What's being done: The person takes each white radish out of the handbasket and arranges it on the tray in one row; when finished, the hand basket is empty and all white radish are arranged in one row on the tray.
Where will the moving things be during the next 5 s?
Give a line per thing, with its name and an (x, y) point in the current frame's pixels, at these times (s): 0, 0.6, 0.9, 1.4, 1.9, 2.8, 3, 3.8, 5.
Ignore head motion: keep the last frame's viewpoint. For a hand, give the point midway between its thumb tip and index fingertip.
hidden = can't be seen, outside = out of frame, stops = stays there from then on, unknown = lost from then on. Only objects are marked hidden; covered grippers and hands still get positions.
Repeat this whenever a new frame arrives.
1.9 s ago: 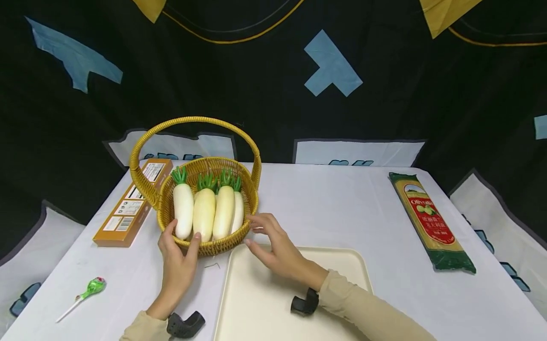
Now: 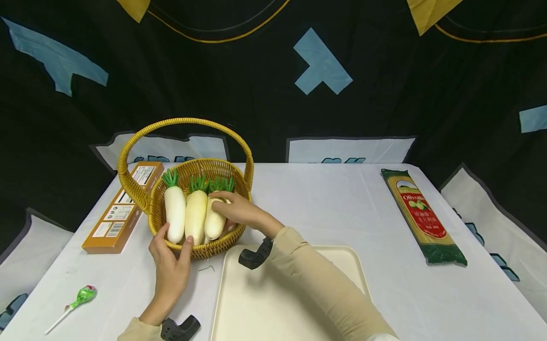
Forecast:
pale yellow radish with green top: (215, 216) (219, 215) (227, 251) (237, 303) (228, 309) (232, 308) (237, 308) stops
right hand: (206, 200) (214, 204) (222, 241) (228, 301) (224, 301) (232, 292) (237, 286) (254, 261) (202, 195)

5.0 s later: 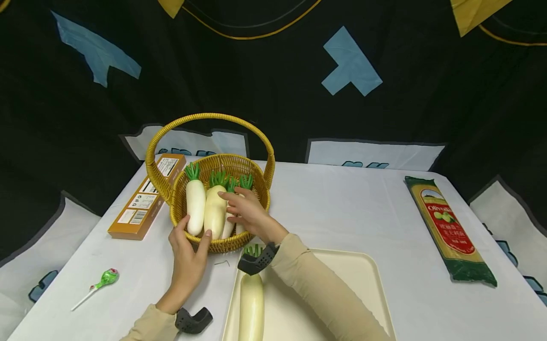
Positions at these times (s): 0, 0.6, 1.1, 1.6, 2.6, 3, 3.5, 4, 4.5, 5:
pale yellow radish with green top: (215, 210) (215, 210) (214, 210) (213, 209) (214, 208) (216, 206) (224, 194) (235, 207) (259, 246) (275, 292)
right hand: (222, 190) (214, 192) (211, 193) (206, 195) (207, 195) (209, 192) (222, 181) (235, 194) (256, 234) (264, 284)

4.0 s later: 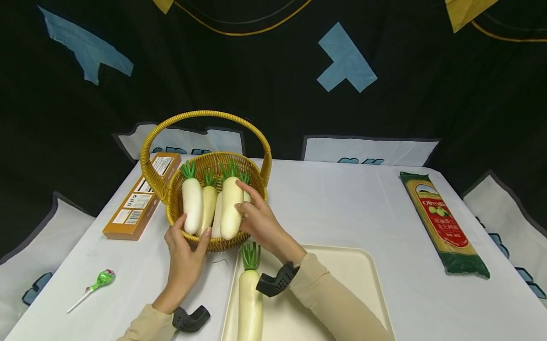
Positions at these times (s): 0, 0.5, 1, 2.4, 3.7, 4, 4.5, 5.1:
pale yellow radish with green top: (232, 206) (257, 244) (274, 289) (272, 304) stops
white radish with green top: (246, 195) (246, 195) (246, 195) (246, 195) (246, 195) (246, 195) (239, 210) (237, 211)
right hand: (232, 192) (254, 231) (263, 281) (260, 293) (252, 189) (234, 184) (228, 186) (227, 185)

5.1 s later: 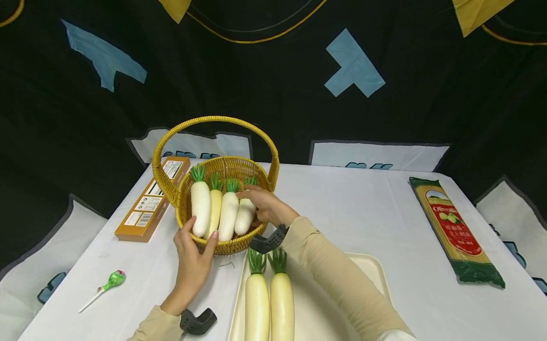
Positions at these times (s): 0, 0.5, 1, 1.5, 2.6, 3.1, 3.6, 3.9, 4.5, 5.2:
white radish with green top: (245, 214) (241, 208) (236, 203) (245, 212) (311, 303) (305, 306) stops
right hand: (235, 189) (233, 190) (226, 192) (237, 204) (300, 303) (294, 301) (299, 298) (305, 299) (307, 295) (272, 238)

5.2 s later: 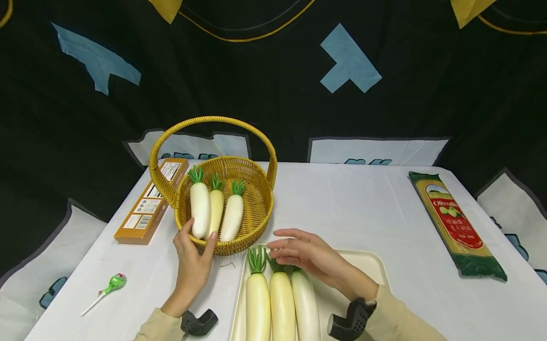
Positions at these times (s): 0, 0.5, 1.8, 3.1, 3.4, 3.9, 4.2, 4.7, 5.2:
white radish with green top: (232, 216) (232, 216) (232, 217) (225, 214) (226, 216) (227, 214) (228, 201) (226, 207) (279, 250)
right hand: (271, 238) (246, 197) (220, 204) (220, 194) (217, 199) (218, 194) (226, 182) (221, 188) (270, 230)

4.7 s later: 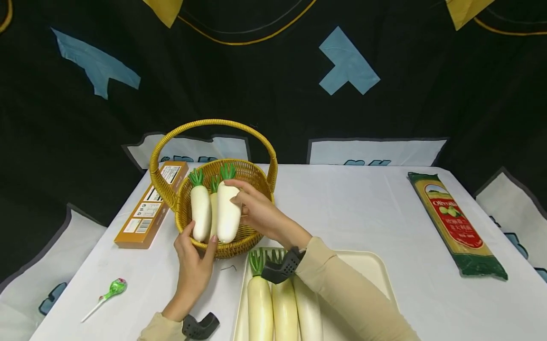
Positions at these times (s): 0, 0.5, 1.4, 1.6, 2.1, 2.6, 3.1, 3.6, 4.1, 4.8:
white radish with green top: (228, 209) (283, 253) (336, 308) (333, 309) (332, 307) (337, 311) stops
right hand: (222, 191) (272, 232) (322, 296) (318, 296) (320, 286) (326, 284) (289, 261) (238, 217) (217, 199) (204, 201)

